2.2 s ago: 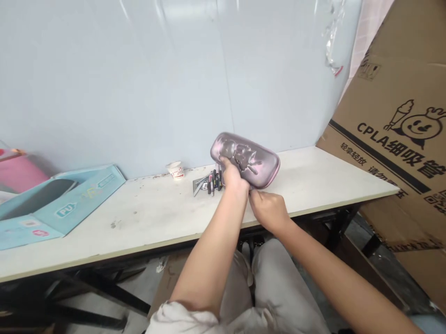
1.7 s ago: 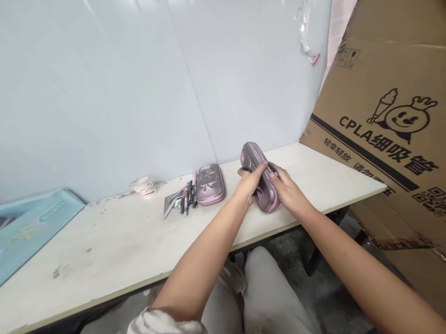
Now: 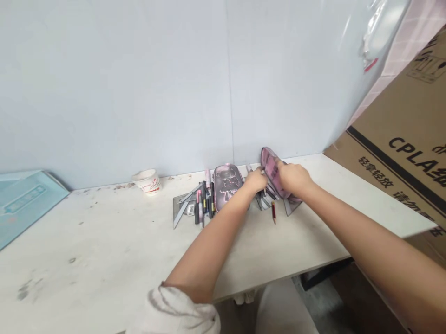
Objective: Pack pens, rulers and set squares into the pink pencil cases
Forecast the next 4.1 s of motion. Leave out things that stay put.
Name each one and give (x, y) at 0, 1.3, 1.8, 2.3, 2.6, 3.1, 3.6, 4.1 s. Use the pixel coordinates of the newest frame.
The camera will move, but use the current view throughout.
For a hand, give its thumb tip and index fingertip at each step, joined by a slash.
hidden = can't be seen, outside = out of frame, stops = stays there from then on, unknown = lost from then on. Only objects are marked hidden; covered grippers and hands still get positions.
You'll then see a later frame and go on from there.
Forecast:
dark pink embossed pencil case: (277, 173) (275, 165) (429, 321) (371, 211) (317, 187) (313, 184) stops
thin pale pink pen: hidden hidden hidden hidden hidden (278, 177) (287, 172) (279, 167)
left hand: (268, 172)/(267, 169) (248, 162)/(257, 163) outside/(404, 258) (348, 201)/(331, 192) (267, 178)/(259, 174) (268, 174)/(270, 167) (277, 174)/(275, 181) (272, 168)/(271, 172)
right hand: (282, 177)/(276, 163) (294, 210)/(294, 224) (425, 225)/(420, 229) (372, 202)/(365, 198) (307, 181)/(307, 177) (289, 182)/(289, 186) (303, 167)/(305, 178) (292, 164)/(288, 166)

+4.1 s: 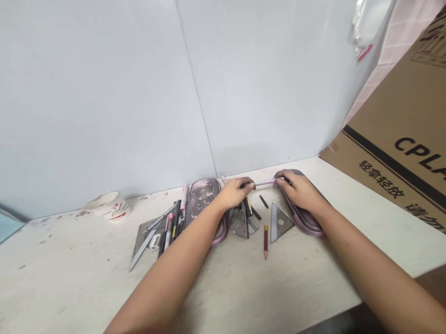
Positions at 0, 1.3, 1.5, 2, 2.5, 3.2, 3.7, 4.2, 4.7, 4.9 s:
thin pale pink pen: (264, 182) (269, 186) (273, 183) (274, 185) (277, 188) (274, 178) (273, 185) (259, 204) hidden hidden
pale pink highlighter: hidden hidden hidden hidden hidden hidden hidden (229, 187) (225, 182) (230, 166)
left hand: (255, 183)/(256, 187) (261, 189)/(260, 190) (261, 187)/(257, 196) (263, 188)/(254, 199) (242, 187)/(240, 189) (256, 185)/(255, 185) (268, 179)/(262, 184) (229, 189)/(227, 187) (224, 199)/(226, 189) (223, 187)/(224, 186)
right hand: (279, 178)/(275, 180) (282, 180)/(283, 185) (284, 183)/(280, 180) (285, 184)/(281, 181) (286, 188)/(279, 183) (288, 181)/(283, 179) (278, 187)/(282, 192) (275, 195)/(278, 198) (228, 189)/(233, 187) (232, 176)/(239, 173)

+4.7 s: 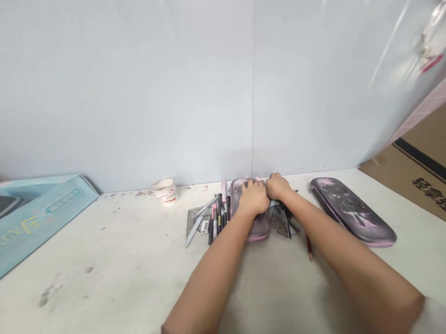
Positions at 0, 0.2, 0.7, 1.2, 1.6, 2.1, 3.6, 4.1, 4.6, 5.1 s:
dark pink embossed pencil case: (352, 211) (352, 211) (352, 211) (352, 211) (358, 206) (330, 198) stops
pink embossed pencil case: (249, 210) (249, 210) (249, 210) (249, 210) (249, 210) (249, 210) (268, 210) (231, 188) (231, 196) (229, 195)
bunch of pens, rulers and protractor: (282, 218) (282, 218) (282, 218) (282, 218) (295, 209) (293, 204) (301, 217) stops
short red pencil: (309, 247) (309, 247) (309, 247) (309, 242) (309, 239) (309, 235) hidden hidden hidden hidden
pale pink highlighter: (262, 180) (270, 165) (294, 171) (289, 201) (282, 201) (284, 190) hidden hidden hidden hidden
left hand: (263, 195)/(263, 186) (264, 184)/(263, 183) (283, 150)/(296, 167) (287, 178)/(281, 179) (310, 221)/(286, 199) (309, 195)/(287, 188) (272, 223)/(259, 195) (230, 208)/(226, 185) (234, 208)/(242, 191) (233, 207)/(241, 190)
right hand: (265, 186)/(268, 185) (272, 174)/(276, 173) (306, 193)/(304, 203) (317, 233)/(321, 235) (354, 223)/(354, 204) (316, 229)/(322, 203) (282, 213)/(286, 200) (272, 208)/(266, 197) (264, 213)/(269, 208) (264, 211)/(266, 207)

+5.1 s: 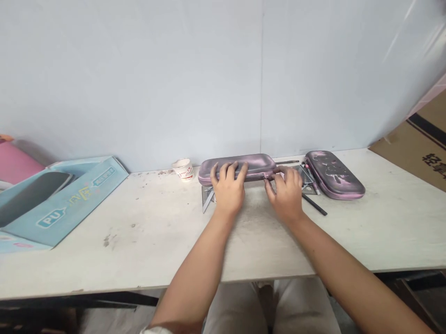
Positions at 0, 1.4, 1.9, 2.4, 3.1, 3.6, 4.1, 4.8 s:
pink embossed pencil case: (237, 169) (252, 172) (247, 165) (241, 161) (252, 171) (248, 176) (258, 179) (285, 182)
left hand: (240, 179)/(248, 165) (246, 182)/(248, 168) (247, 178)/(240, 166) (237, 173)/(237, 172) (242, 172)/(242, 173) (239, 175)/(228, 165) (242, 178)/(235, 168) (253, 185)/(253, 179)
right hand: (268, 182)/(270, 179) (294, 168)/(290, 168) (282, 176)/(279, 182) unknown

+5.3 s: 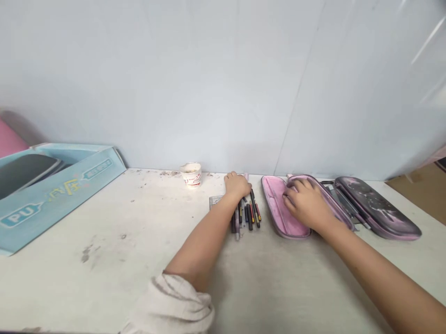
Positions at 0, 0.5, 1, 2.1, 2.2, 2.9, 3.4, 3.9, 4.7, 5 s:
pale pink highlighter: (247, 180) (262, 195) (222, 205) (201, 208) (203, 208) (222, 202) hidden hidden (232, 201) (285, 207)
small pink highlighter cap: hidden hidden hidden (193, 202) (193, 202) (193, 202) (193, 202) (217, 201) (268, 198) (290, 196)
black pen: hidden hidden hidden (237, 201) (237, 201) (245, 198) (251, 206) (217, 194) (245, 200) (245, 200)
left hand: (251, 183)/(243, 179) (262, 183)/(265, 195) (225, 185)/(229, 204) (200, 185)/(209, 192) (202, 186)/(210, 192) (231, 202)/(234, 197) (237, 213)/(242, 204) (161, 186)/(172, 193) (238, 197)/(241, 201) (284, 211)/(283, 206)
right hand: (285, 197)/(285, 197) (258, 178)/(252, 179) (223, 193)/(224, 187) (227, 234)/(235, 223) (229, 233)/(237, 225) (255, 208)/(257, 205) (257, 208)/(258, 210) (203, 196)/(209, 200) (266, 202)/(266, 194) (295, 200)/(294, 195)

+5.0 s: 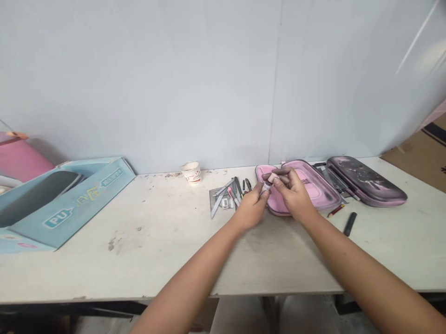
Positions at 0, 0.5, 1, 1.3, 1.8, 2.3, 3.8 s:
pale pink highlighter: (266, 186) (269, 189) (254, 191) (229, 195) (234, 195) (236, 197) (310, 176)
small pink highlighter cap: (272, 177) (272, 184) (242, 184) (223, 184) (227, 185) (228, 185) hidden
left hand: (270, 191)/(271, 189) (270, 195)/(270, 184) (252, 181)/(254, 195) (220, 177)/(231, 186) (223, 179)/(236, 185) (225, 180)/(237, 186) (277, 196)/(274, 194)
right hand: (274, 180)/(275, 176) (274, 186)/(276, 186) (274, 190)/(261, 184) (257, 203)/(247, 206) (259, 201)/(249, 208) (260, 202)/(253, 212) (313, 180)/(318, 182)

